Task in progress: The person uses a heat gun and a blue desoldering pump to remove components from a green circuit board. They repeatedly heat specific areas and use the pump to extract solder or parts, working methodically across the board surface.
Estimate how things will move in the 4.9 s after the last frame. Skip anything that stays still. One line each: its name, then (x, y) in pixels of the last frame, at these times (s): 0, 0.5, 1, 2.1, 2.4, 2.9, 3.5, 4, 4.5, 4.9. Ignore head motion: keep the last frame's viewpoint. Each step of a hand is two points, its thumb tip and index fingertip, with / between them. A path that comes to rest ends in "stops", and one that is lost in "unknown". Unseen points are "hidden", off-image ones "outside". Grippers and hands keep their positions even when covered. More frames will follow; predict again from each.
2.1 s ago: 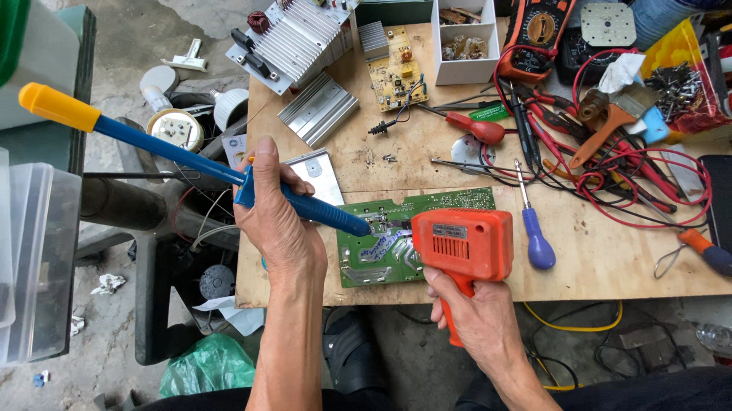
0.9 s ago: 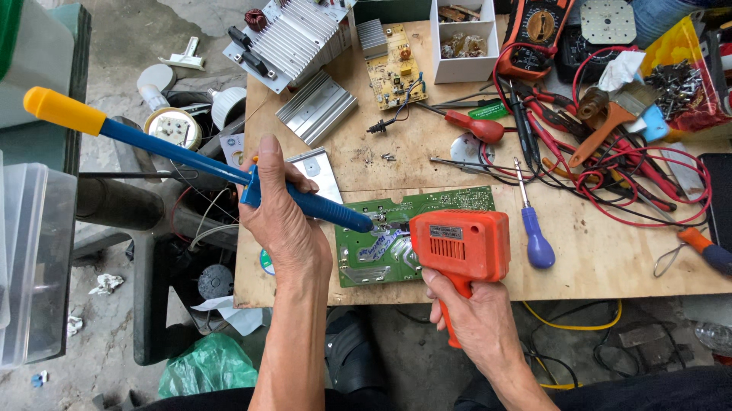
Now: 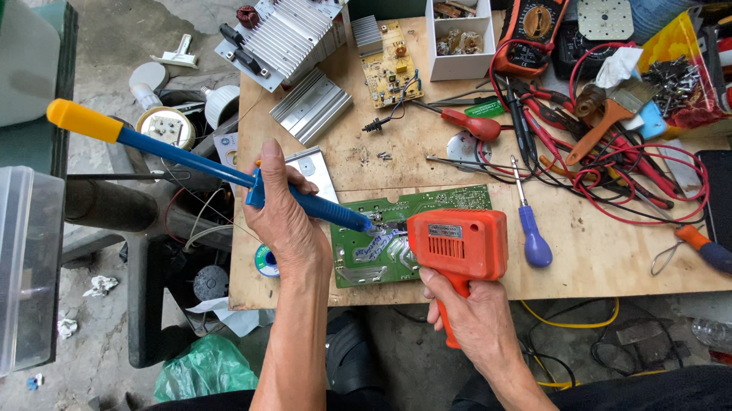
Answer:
blue desoldering pump with yellow cap: (244, 182) (248, 187) (251, 187) (408, 370) (421, 393) (416, 398) (371, 349) (120, 268) (126, 262) (136, 258)
orange soldering gun: (456, 248) (458, 250) (458, 250) (694, 284) (596, 290) (510, 303) (574, 288) (479, 261) (471, 259) (472, 258)
left hand: (268, 148)/(268, 160) (269, 151)/(272, 167) (274, 152)/(288, 182) (391, 385)/(392, 370) (416, 391)/(410, 383) outside/(428, 383) (372, 355)/(360, 342) (147, 220)/(191, 207) (150, 216)/(181, 216) (161, 215)/(192, 215)
right hand: (425, 272)/(423, 280) (426, 275)/(423, 285) (426, 275)/(425, 287) (600, 302)/(591, 278) (535, 312)/(518, 303) (462, 324)/(454, 312) (517, 301)/(504, 314) (445, 287)/(440, 297) (439, 283)/(437, 300) (438, 283)/(437, 305)

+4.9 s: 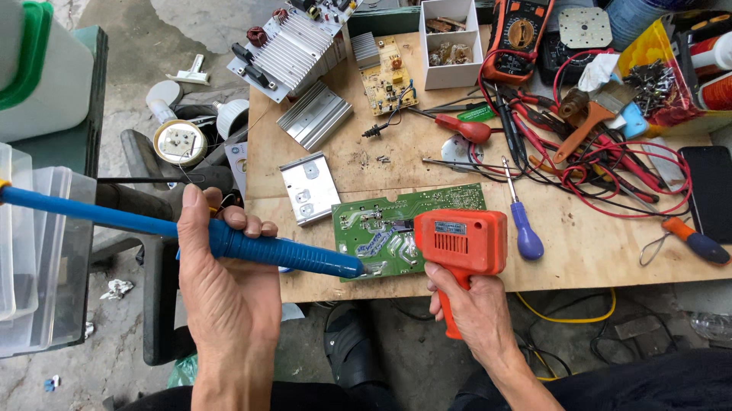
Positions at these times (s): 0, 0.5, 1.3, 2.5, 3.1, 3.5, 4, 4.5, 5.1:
blue desoldering pump with yellow cap: (169, 229) (173, 229) (164, 233) (241, 187) (249, 185) (250, 187) (252, 186) (262, 184) (266, 183)
left hand: (190, 194)/(214, 197) (193, 192)/(216, 197) (178, 197)/(205, 201) (275, 153)/(269, 163) (281, 151)/(276, 162) (282, 154)/(277, 165) (284, 153)/(282, 164) (290, 152)/(291, 165) (295, 152)/(294, 166)

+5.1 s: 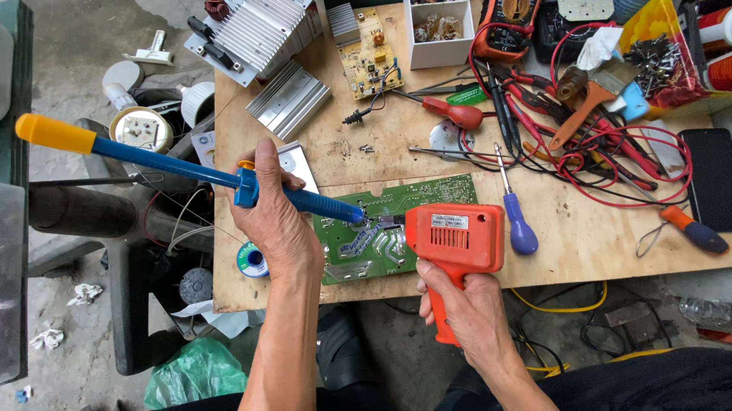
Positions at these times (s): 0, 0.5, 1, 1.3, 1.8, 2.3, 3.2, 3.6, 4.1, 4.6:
blue desoldering pump with yellow cap: (231, 180) (235, 180) (230, 179) (185, 184) (184, 213) (323, 218) (381, 156) (490, 289) (433, 304) (443, 277)
orange soldering gun: (455, 241) (457, 242) (459, 242) (526, 243) (595, 246) (604, 240) (611, 251) stops
left hand: (262, 144)/(263, 159) (269, 144)/(268, 157) (269, 143)/(272, 163) (231, 139)/(233, 161) (231, 195)/(197, 188) (354, 219)/(322, 193) (362, 161)/(378, 133) (391, 285)/(447, 213) (349, 177)/(362, 174) (371, 157)/(385, 156)
right hand: (422, 263)/(420, 286) (422, 262)/(421, 287) (422, 263)/(418, 282) (475, 251)/(468, 243) (550, 262)/(572, 277) (596, 280)/(646, 268) (685, 299)/(700, 277) (520, 365)/(500, 335) (469, 357)/(478, 326) (458, 248)/(425, 254)

